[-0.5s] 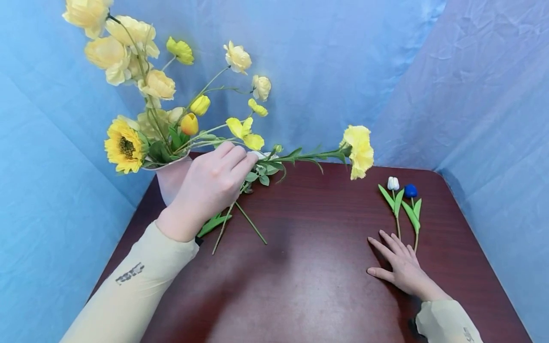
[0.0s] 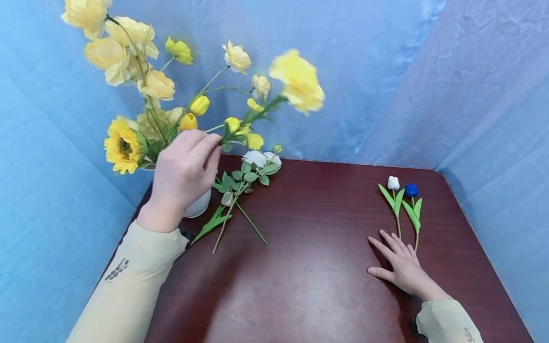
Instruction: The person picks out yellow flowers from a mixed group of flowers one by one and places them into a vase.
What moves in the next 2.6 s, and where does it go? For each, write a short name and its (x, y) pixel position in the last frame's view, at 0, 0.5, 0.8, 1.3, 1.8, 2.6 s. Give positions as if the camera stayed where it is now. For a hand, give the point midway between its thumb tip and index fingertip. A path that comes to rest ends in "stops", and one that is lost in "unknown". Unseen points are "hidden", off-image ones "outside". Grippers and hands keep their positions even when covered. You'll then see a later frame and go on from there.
yellow carnation with leafy stem: (249, 120) (184, 76) (173, 72) (164, 77) (138, 62) (139, 105)
left hand: (221, 141) (183, 124) (175, 117) (157, 115) (150, 111) unknown

